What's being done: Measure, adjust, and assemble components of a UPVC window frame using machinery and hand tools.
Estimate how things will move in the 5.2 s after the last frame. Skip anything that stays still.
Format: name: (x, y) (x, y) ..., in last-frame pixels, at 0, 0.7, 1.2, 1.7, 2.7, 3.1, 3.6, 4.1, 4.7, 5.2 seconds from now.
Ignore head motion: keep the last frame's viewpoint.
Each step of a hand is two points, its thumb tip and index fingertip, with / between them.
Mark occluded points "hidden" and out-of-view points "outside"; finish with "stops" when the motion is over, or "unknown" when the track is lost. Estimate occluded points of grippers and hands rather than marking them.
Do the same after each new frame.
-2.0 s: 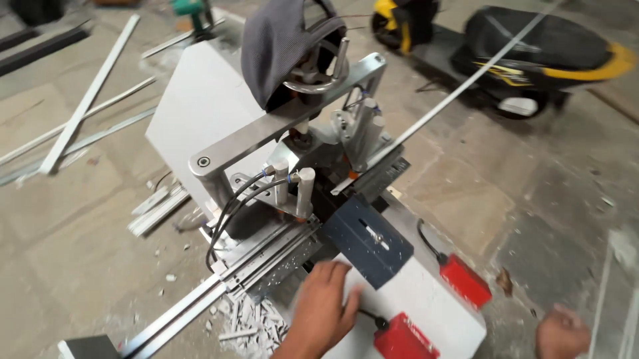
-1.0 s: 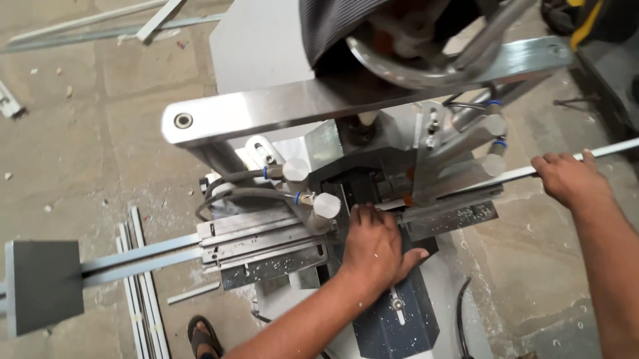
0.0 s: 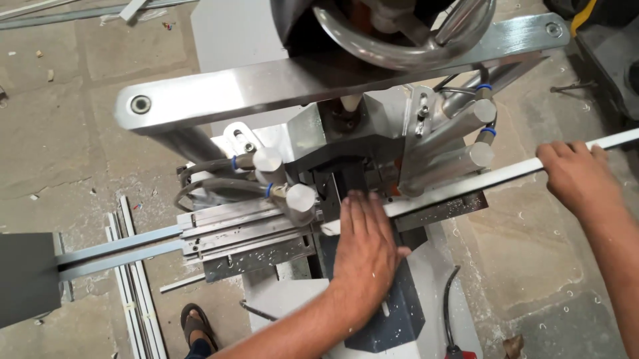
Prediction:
long white uPVC bead strip: (494, 177) (498, 248) (366, 248) (327, 256) (282, 275) (281, 252) (304, 258) (322, 258) (327, 228) (337, 262)
left hand: (408, 249)/(370, 199) (184, 293)/(185, 274) (151, 280)/(159, 257) (108, 285)/(117, 263) (156, 272)/(161, 253) (210, 259)/(203, 252) (196, 259)/(190, 259) (199, 266)/(195, 256) (280, 228)/(282, 224) (268, 245)/(270, 238)
right hand: (554, 167)/(543, 160) (506, 205)/(524, 190) (486, 165)/(510, 164) (485, 177)/(494, 177) (369, 206)/(367, 195) (370, 194)/(363, 181) (360, 209)/(359, 195) (360, 215)/(358, 193) (377, 177)/(370, 173) (403, 290)/(420, 305)

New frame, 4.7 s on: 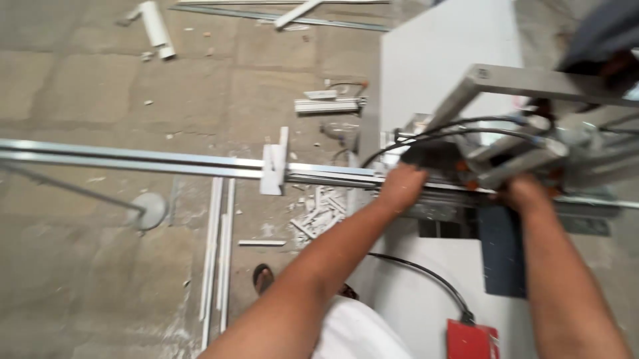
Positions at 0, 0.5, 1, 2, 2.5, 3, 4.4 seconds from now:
long white uPVC bead strip: (464, 189) (512, 189) (587, 190) (602, 206) (623, 210) (619, 208) outside
left hand: (416, 183)/(418, 181) (411, 190)/(413, 185) (417, 194)/(417, 190) (448, 210)/(442, 186) (449, 208)/(443, 185) (448, 206)/(441, 184) (402, 197)/(399, 187)
right hand: (499, 172)/(490, 169) (533, 246)/(540, 269) outside outside outside outside outside

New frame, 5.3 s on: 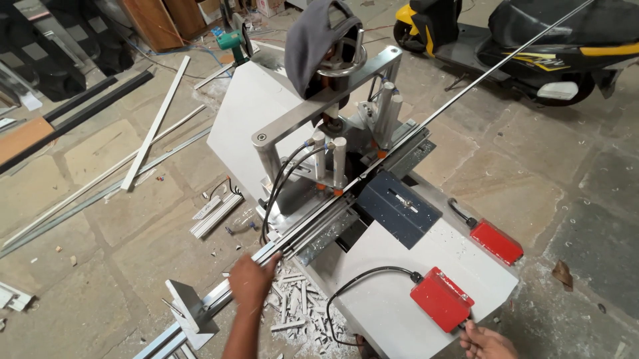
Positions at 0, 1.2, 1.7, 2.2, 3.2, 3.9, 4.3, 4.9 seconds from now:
short white uPVC bead piece: (278, 246) hidden outside outside outside outside outside outside
right hand: (470, 321)/(465, 330) (485, 305)/(493, 306) outside outside outside outside outside outside

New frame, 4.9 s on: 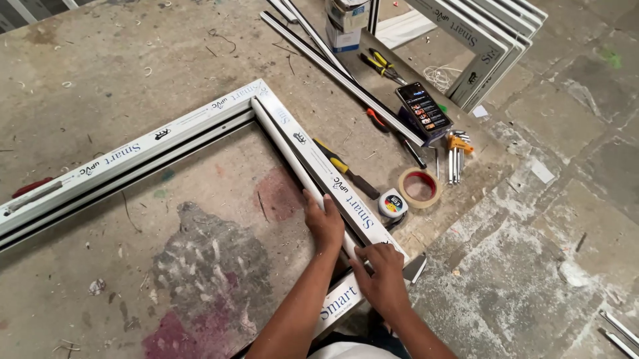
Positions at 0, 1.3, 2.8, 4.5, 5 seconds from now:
left hand: (327, 196)/(304, 190) (338, 189)/(304, 188) (334, 186)/(306, 185) (516, 346)/(514, 326) outside
right hand: (354, 263)/(358, 251) (361, 255)/(389, 230) (360, 252)/(388, 226) unknown

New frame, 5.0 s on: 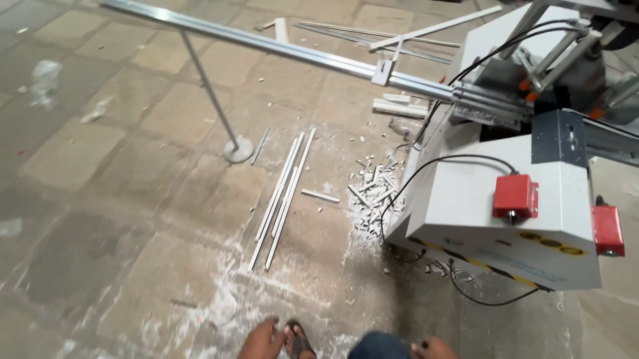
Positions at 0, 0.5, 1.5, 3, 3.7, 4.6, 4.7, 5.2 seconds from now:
metal hex key: hidden (373, 74) (373, 74) (373, 74) (373, 74) (374, 60) (374, 60) (370, 69)
left hand: (285, 331)/(275, 319) (347, 146)/(347, 141) (375, 77)/(371, 76) (358, 99)/(372, 68) (358, 97)/(372, 68) (373, 70)/(378, 60) (374, 71)/(376, 62) (374, 77)/(367, 74)
right hand: (413, 343)/(425, 349) (371, 211)/(383, 213) (378, 90)/(379, 91) stops

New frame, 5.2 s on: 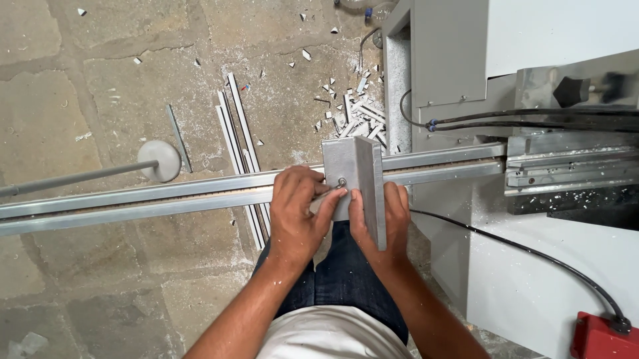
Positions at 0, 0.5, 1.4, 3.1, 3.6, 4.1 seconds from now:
grey metal stop block: (356, 186) (357, 185) (376, 182) hidden hidden hidden
metal hex key: (329, 191) (320, 175) hidden hidden hidden hidden
left hand: (343, 192)/(325, 192) (339, 184)/(311, 164) (340, 170)/(361, 117) unknown
right hand: (354, 194)/(361, 199) (354, 196)/(361, 199) (356, 190)/(361, 177) outside unknown

